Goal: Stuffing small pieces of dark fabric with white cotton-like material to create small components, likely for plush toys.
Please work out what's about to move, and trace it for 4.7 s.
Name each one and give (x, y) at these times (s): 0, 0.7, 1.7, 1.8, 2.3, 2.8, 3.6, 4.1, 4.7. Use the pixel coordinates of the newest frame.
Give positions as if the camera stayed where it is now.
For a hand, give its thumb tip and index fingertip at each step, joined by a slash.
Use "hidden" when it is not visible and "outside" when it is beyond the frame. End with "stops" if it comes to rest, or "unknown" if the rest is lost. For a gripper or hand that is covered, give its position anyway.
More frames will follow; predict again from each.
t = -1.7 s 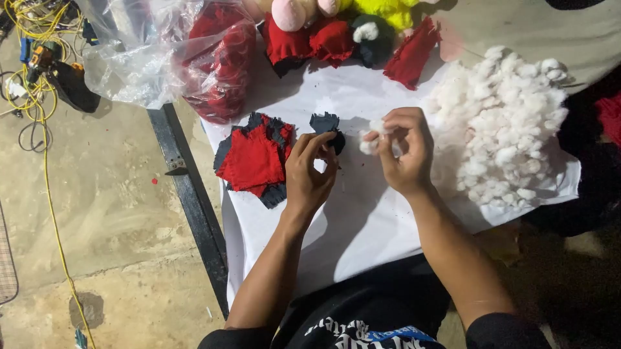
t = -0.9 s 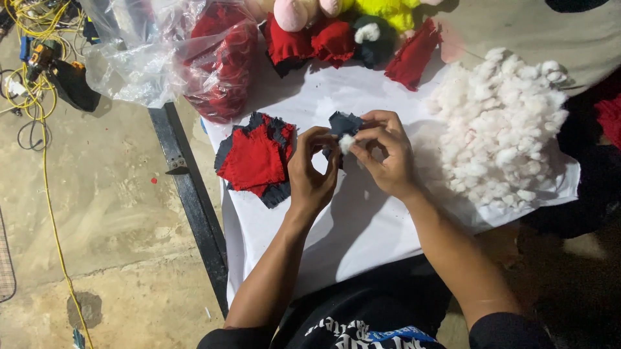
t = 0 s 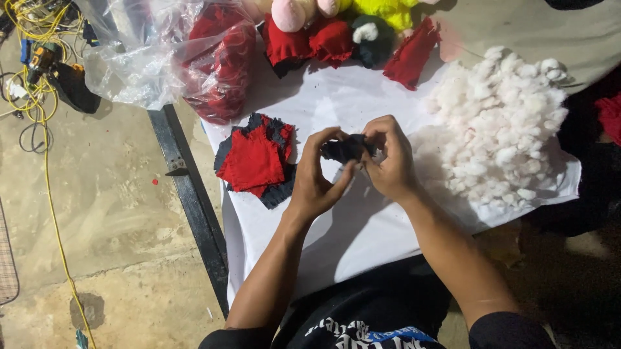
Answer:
small dark fabric piece: (345, 149) (341, 163) (339, 163) (339, 161) (342, 165) (346, 168) (337, 162) (338, 163) (333, 145)
left hand: (355, 161)/(340, 130) (332, 146)/(335, 144) (327, 145)/(334, 144) (325, 143)/(331, 140) (334, 146)/(341, 146) (340, 151)/(346, 151) (331, 143)/(333, 140) (336, 148)/(338, 145) (338, 155)/(328, 162)
right hand: (357, 144)/(368, 138) (338, 172)/(349, 174) (349, 182)/(341, 176) (344, 182)/(345, 172) (342, 182)/(354, 186) (349, 185)/(360, 187) (341, 179)/(347, 179) (347, 182)/(354, 185) (341, 167)/(353, 154)

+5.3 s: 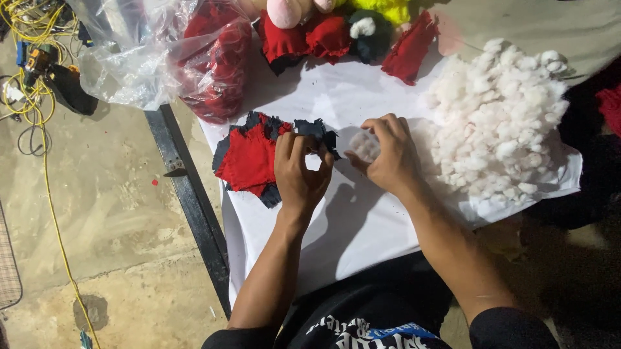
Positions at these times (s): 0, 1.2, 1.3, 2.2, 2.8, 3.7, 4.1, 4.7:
small dark fabric piece: (319, 136) (336, 134) (336, 133) (354, 145) (346, 145) (340, 160) stops
white cotton tuft: (365, 145) (353, 140) (348, 139) hidden hidden hidden hidden hidden
left hand: (323, 145)/(318, 151) (336, 144)/(331, 144) (336, 145)/(329, 145) (352, 164)/(350, 163) (336, 144)/(336, 142) (335, 143)/(339, 146) (337, 147)/(341, 151) (333, 145)/(336, 147)
right hand: (343, 154)/(363, 130) (356, 144)/(362, 141) (352, 150)/(351, 140) (349, 144)/(350, 141) (355, 159)/(360, 132) (331, 170)/(344, 172) (345, 169)/(358, 179) (343, 174)/(353, 177)

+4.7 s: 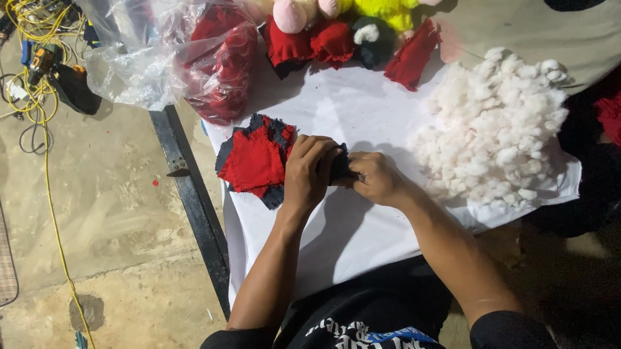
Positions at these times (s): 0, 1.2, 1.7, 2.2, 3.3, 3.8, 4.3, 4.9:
small dark fabric piece: (341, 165) (342, 141) (346, 142) (338, 138) stops
white cotton tuft: hidden hidden hidden hidden (368, 170) (371, 162) (366, 151) (352, 149)
left hand: (337, 148)/(339, 150) (359, 166)/(339, 155) (351, 159)/(339, 154) (333, 159)/(330, 155) (332, 149)/(330, 149) (334, 150)/(332, 147) (334, 152)/(335, 146) (340, 156)/(341, 147)
right hand: (346, 176)/(356, 180) (359, 179)/(356, 178) (359, 181)/(353, 171) (351, 181)/(340, 153) (349, 179)/(353, 140) (375, 167)/(358, 148) (374, 136)/(368, 135) (351, 158)/(357, 146)

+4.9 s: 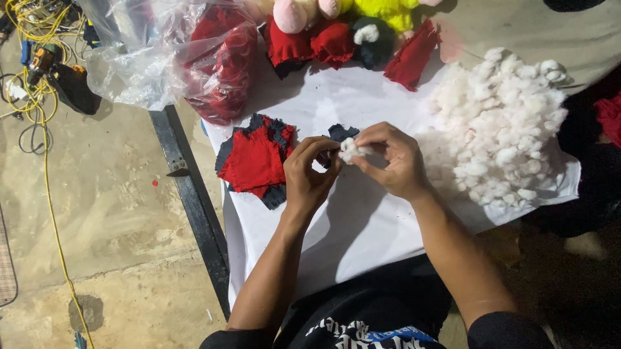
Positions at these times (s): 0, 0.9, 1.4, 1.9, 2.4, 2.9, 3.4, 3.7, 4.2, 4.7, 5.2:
small dark fabric piece: (341, 136) (341, 136) (345, 137) (340, 145) (332, 155) (329, 152) (334, 153) (334, 155) (334, 159) (340, 165) (347, 171)
white cotton tuft: (351, 149) (366, 148) (357, 151) (352, 147) (346, 164) (352, 151) (352, 148) (343, 155) (344, 160) (344, 161) (351, 167)
left hand: (339, 156)/(340, 147) (347, 164)/(347, 147) (347, 155)/(341, 140) (335, 152)/(329, 134) (335, 153)/(329, 134) (337, 158)/(331, 133) (324, 144)/(327, 143) (322, 142)/(326, 144) (325, 145)/(329, 148) (327, 146)/(331, 148) (340, 152)/(344, 156)
right hand: (350, 158)/(357, 146) (360, 152)/(359, 138) (352, 149)/(355, 154) (342, 156)/(340, 155) (344, 157)/(339, 161) (352, 153)/(349, 159) (353, 151)/(350, 136) (350, 156)/(340, 149) (338, 166)/(343, 160) (352, 159)/(348, 173) (347, 164)/(351, 153)

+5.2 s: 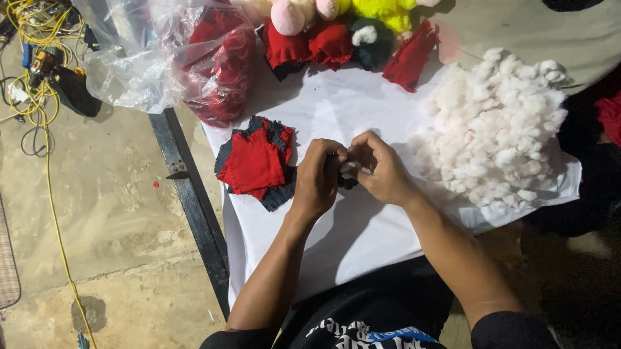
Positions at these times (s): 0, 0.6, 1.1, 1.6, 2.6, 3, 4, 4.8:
small dark fabric piece: (345, 173) (347, 155) (336, 143) (338, 142) (328, 138) (338, 138) (339, 139) (351, 145)
white cotton tuft: (349, 169) (358, 158) (344, 163) (341, 160) (346, 158) (347, 156) (342, 157) (346, 152)
left hand: (339, 154)/(342, 157) (339, 155)/(335, 150) (340, 158)/(332, 153) (338, 160)/(335, 151) (333, 156)/(335, 152) (335, 155)/(335, 136) (338, 154)/(325, 139) (351, 167)/(347, 149)
right hand: (346, 166)/(350, 154) (354, 148)/(358, 146) (357, 159)/(349, 150) (347, 162)/(349, 147) (351, 158)/(346, 149) (351, 155)/(357, 148) (345, 154)/(345, 155) (357, 157)/(364, 142)

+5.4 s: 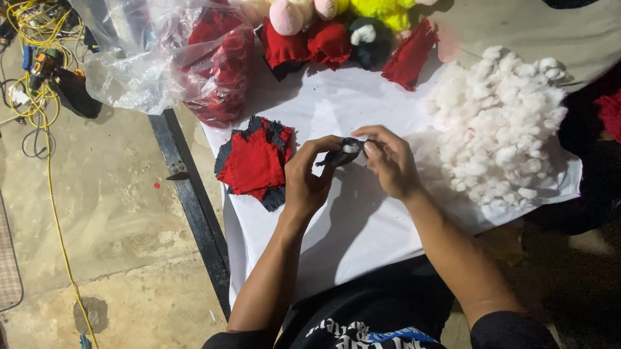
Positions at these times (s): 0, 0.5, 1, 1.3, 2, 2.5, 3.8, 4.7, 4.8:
small dark fabric piece: (342, 154) (339, 164) (339, 172) (335, 165) (338, 171) (344, 178) stops
left hand: (339, 157)/(340, 148) (334, 148)/(335, 150) (344, 154)/(345, 157) (325, 142)/(326, 142) (334, 147)/(337, 150) (347, 154)/(347, 158) (348, 154)/(348, 159) (335, 149)/(335, 156) (335, 151)/(334, 158)
right hand: (366, 144)/(354, 137) (345, 169)/(346, 162) (350, 176)/(354, 186) (341, 178)/(340, 163) (335, 183)/(347, 182) (346, 187)/(348, 193) (345, 187)/(356, 193) (333, 191)/(349, 182) (334, 188)/(355, 186)

